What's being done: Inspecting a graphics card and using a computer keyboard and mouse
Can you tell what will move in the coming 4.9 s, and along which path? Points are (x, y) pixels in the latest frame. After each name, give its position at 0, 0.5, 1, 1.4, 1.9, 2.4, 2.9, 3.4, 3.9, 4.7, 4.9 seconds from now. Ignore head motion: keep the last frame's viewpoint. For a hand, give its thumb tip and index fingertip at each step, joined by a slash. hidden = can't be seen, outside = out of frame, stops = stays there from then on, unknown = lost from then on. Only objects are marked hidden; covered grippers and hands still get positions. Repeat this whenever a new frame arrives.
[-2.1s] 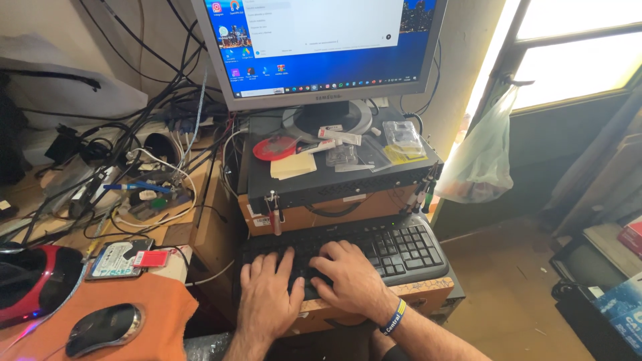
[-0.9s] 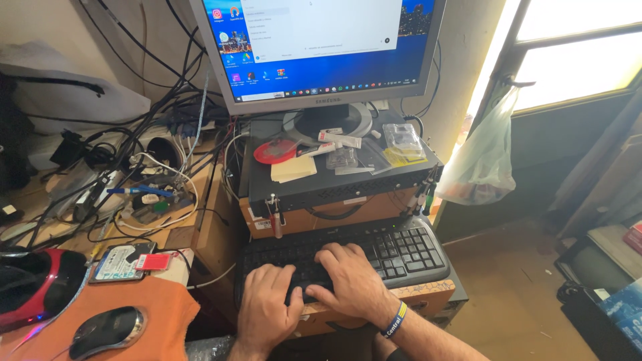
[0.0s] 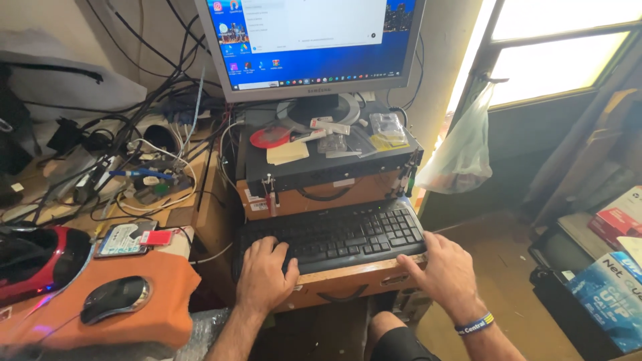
right hand: (400, 256)/(423, 232) (396, 246)/(413, 225) (303, 248)/(306, 228) (306, 253)/(305, 239) (298, 261)/(302, 249) (302, 258)/(311, 247) stops

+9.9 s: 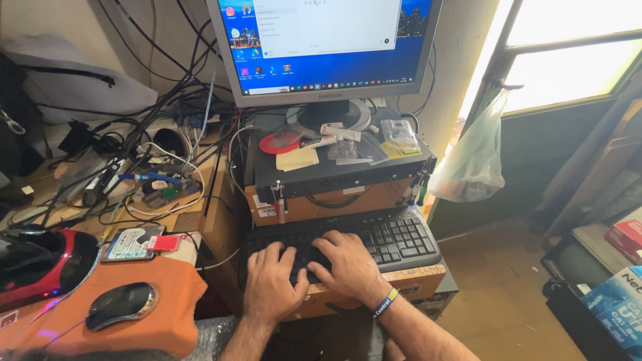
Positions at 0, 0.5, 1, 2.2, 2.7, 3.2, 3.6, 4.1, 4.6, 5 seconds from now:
left hand: (303, 274)/(295, 252) (303, 271)/(295, 251) (304, 268)/(288, 239) (303, 272)/(293, 255) (303, 272)/(293, 254) (303, 272)/(292, 251) (303, 272)/(292, 248) (303, 272)/(293, 248) (303, 273)/(293, 257) (302, 270)/(289, 249)

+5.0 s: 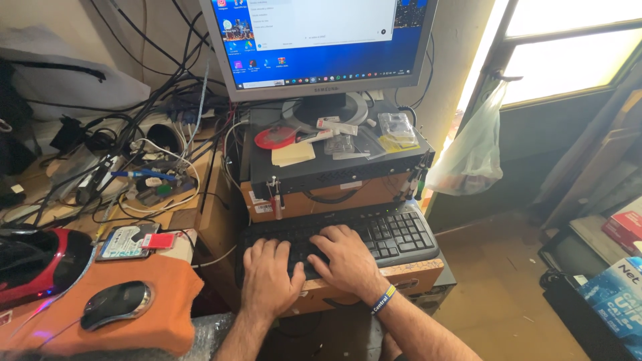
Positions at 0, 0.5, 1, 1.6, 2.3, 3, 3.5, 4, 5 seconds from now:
right hand: (313, 257)/(313, 241) (311, 260)/(315, 243) (319, 259)/(315, 247) (311, 258)/(313, 241) (310, 258)/(314, 239) (307, 257)/(320, 228) (311, 258)/(316, 238) (313, 256)/(319, 242) (308, 258)/(318, 247)

